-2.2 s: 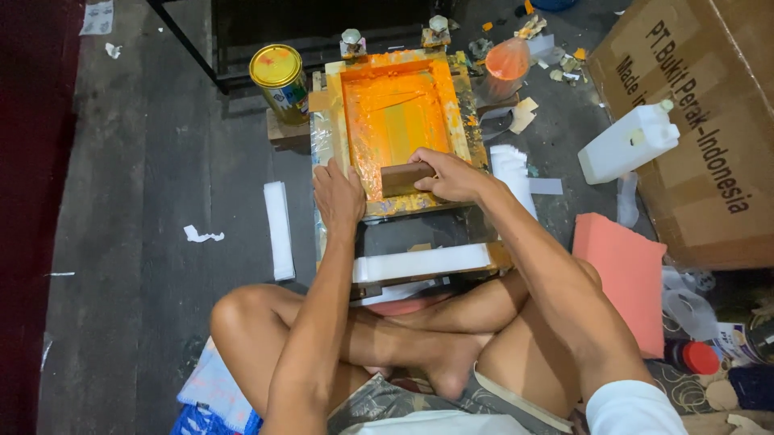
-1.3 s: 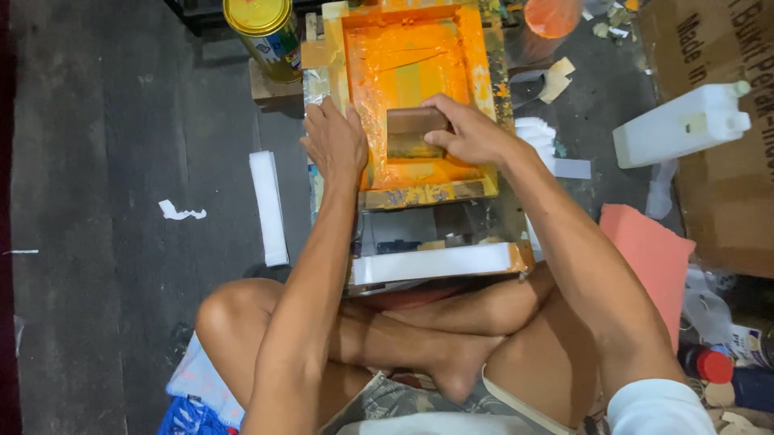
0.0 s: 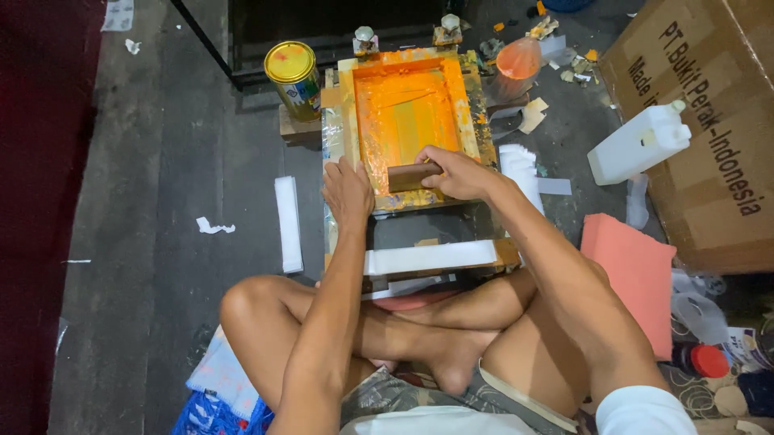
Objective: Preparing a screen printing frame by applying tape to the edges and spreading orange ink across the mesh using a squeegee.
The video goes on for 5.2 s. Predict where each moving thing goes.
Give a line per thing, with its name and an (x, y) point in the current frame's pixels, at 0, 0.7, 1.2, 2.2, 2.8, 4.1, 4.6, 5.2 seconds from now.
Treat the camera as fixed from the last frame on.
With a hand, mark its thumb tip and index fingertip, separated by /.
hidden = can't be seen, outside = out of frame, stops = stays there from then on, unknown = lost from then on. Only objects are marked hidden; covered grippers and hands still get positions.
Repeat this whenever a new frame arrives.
wooden squeegee: (412, 176) (411, 168) (408, 140) (415, 169) (416, 175) (403, 113) (407, 137) (418, 176)
left hand: (359, 162)/(345, 162) (359, 160)/(345, 160) (356, 131)/(343, 130) (363, 151)/(343, 139) (365, 170)/(346, 160) (356, 125)/(341, 120) (355, 129)/(340, 122) (360, 157)/(345, 153)
right hand: (425, 178)/(420, 172) (421, 174)/(416, 155) (416, 149)/(410, 127) (428, 175)/(421, 164) (424, 180)/(421, 172) (410, 121)/(405, 104) (420, 142)/(411, 131) (426, 182)/(423, 172)

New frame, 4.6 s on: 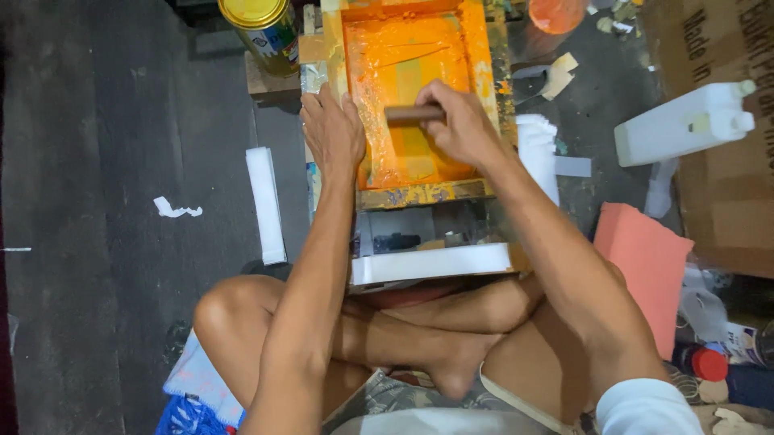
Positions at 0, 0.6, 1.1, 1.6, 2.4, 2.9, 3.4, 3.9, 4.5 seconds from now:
wooden squeegee: (414, 116) (427, 173) (425, 169) (426, 163) (412, 89) (426, 164) (431, 175) (430, 172) (425, 152)
left hand: (345, 97)/(325, 84) (351, 136)/(332, 127) (349, 138)/(331, 131) (352, 133)/(339, 105) (350, 110)/(340, 79) (350, 113)/(328, 97) (353, 135)/(331, 125) (352, 136)/(331, 125) (350, 117)/(330, 108)
right hand: (429, 122)/(419, 109) (437, 181)/(433, 167) (433, 178)/(430, 164) (435, 181)/(428, 160) (428, 98)/(417, 84) (440, 172)/(427, 159) (442, 185)/(432, 173) (442, 181)/(431, 168) (435, 162)/(428, 148)

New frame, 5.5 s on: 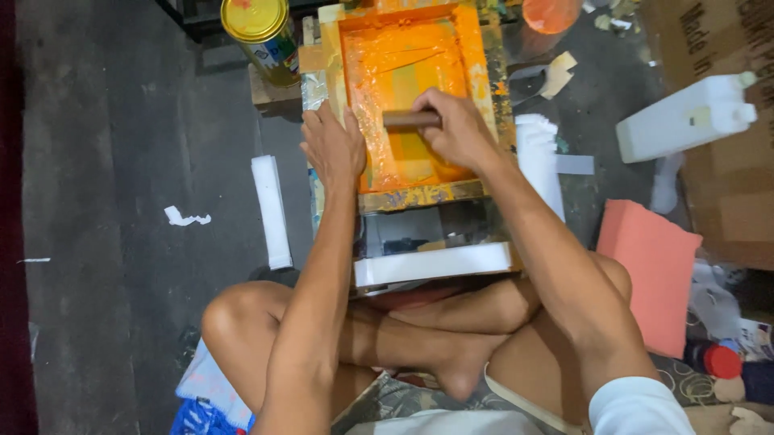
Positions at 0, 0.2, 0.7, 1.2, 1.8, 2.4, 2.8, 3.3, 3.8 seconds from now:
wooden squeegee: (411, 120) (416, 146) (423, 176) (423, 176) (418, 142) (406, 76) (412, 115) (424, 173) (423, 172)
left hand: (345, 109)/(329, 106) (347, 116)/(329, 112) (347, 142)/(332, 135) (350, 144)/(332, 137) (350, 123)/(326, 101) (345, 119)/(327, 108) (345, 122)/(327, 109) (354, 139)/(329, 128) (353, 145)/(330, 135)
right hand: (423, 133)/(415, 114) (431, 153)/(421, 139) (436, 184)/(427, 174) (434, 183)/(428, 173) (430, 150)/(422, 126) (414, 81)/(414, 67) (427, 123)/(414, 110) (434, 182)/(426, 165) (433, 179)/(426, 164)

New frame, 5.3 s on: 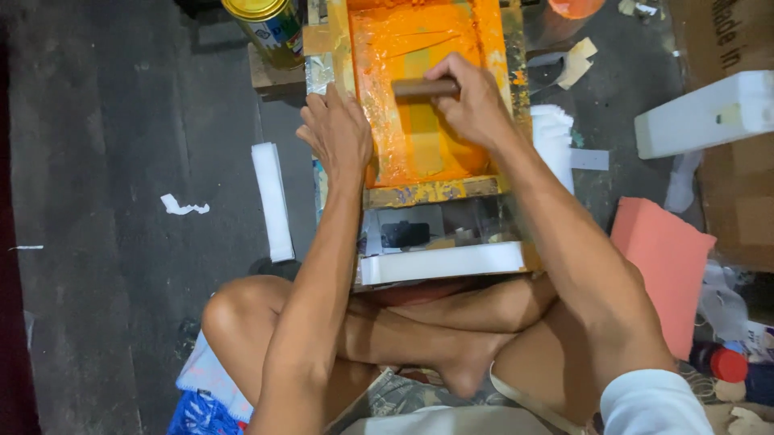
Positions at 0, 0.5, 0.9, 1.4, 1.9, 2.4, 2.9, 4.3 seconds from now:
wooden squeegee: (424, 89) (437, 163) (442, 169) (441, 172) (441, 173) (441, 168) (431, 106) (442, 162)
left hand: (346, 100)/(333, 85) (362, 122)/(332, 110) (359, 139)/(335, 128) (358, 139)/(337, 129) (359, 138)/(336, 130) (358, 138)/(335, 121) (356, 110)/(335, 93) (363, 138)/(338, 125)
right hand: (440, 98)/(429, 81) (449, 170)/(445, 151) (450, 175)/(449, 160) (449, 177)/(448, 163) (450, 175)/(448, 162) (449, 180)/(445, 161) (441, 114)/(438, 95) (450, 166)/(445, 152)

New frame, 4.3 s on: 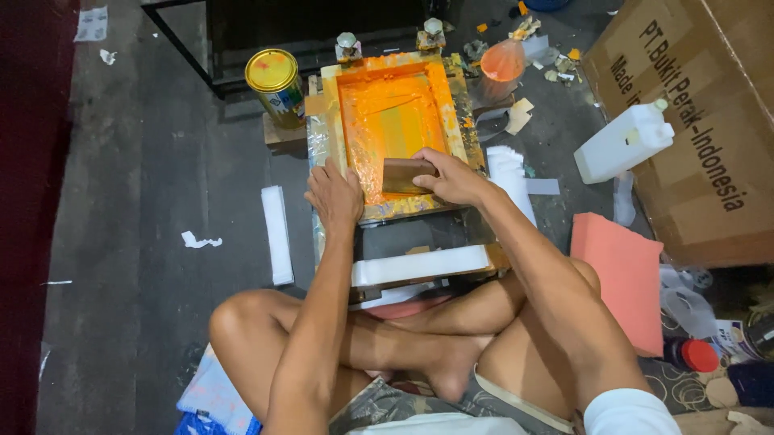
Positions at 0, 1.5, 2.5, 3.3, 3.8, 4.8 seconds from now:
wooden squeegee: (408, 175) (444, 158) (457, 159) stops
wooden screen printing frame with orange ink: (394, 134) (394, 134) (393, 136) (393, 106) (395, 103) (395, 134)
translucent white strip: hidden hidden hidden (403, 192) (390, 201) (382, 162)
left hand: (350, 170)/(331, 163) (347, 171)/(329, 163) (355, 228)/(334, 196) (330, 171)/(312, 147) (328, 163)/(310, 141) (341, 223)/(324, 207)
right hand: (415, 179)/(411, 171) (448, 173)/(460, 143) (464, 180)/(482, 152) (411, 233)/(406, 223) (408, 233)/(418, 244) (399, 163)/(398, 158)

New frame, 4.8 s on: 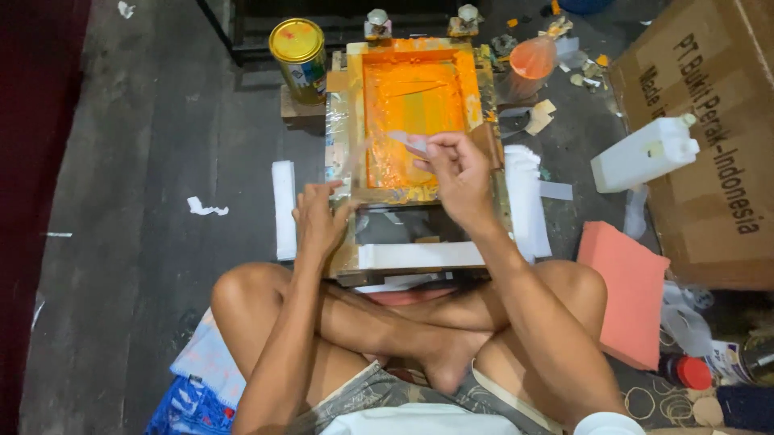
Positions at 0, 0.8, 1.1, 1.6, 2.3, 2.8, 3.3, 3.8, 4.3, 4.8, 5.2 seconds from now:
translucent white strip: (411, 143) (286, 177) (292, 195) (291, 202) (288, 203) hidden hidden hidden hidden hidden hidden
translucent white strip: hidden hidden hidden hidden hidden hidden (433, 248) (436, 246) (425, 228) (430, 232) (438, 240)
left hand: (357, 203)/(341, 184) (280, 196)/(283, 198) (282, 212)/(286, 216) (286, 215)/(286, 222) (279, 203)/(280, 208) (381, 217)/(386, 210) (407, 247)/(408, 239) (412, 237)/(411, 236) (380, 222)/(381, 218) (391, 234)/(392, 223) (461, 254)/(462, 244)
right hand: (430, 145)/(428, 140) (289, 199)/(291, 190) (295, 215)/(299, 207) (302, 226)/(300, 223) (295, 198)/(294, 192) (448, 214)/(438, 204) (460, 246)/(462, 232) (459, 246)/(466, 233) (488, 227)/(482, 222) (477, 227)/(466, 220) (461, 235)/(446, 234)

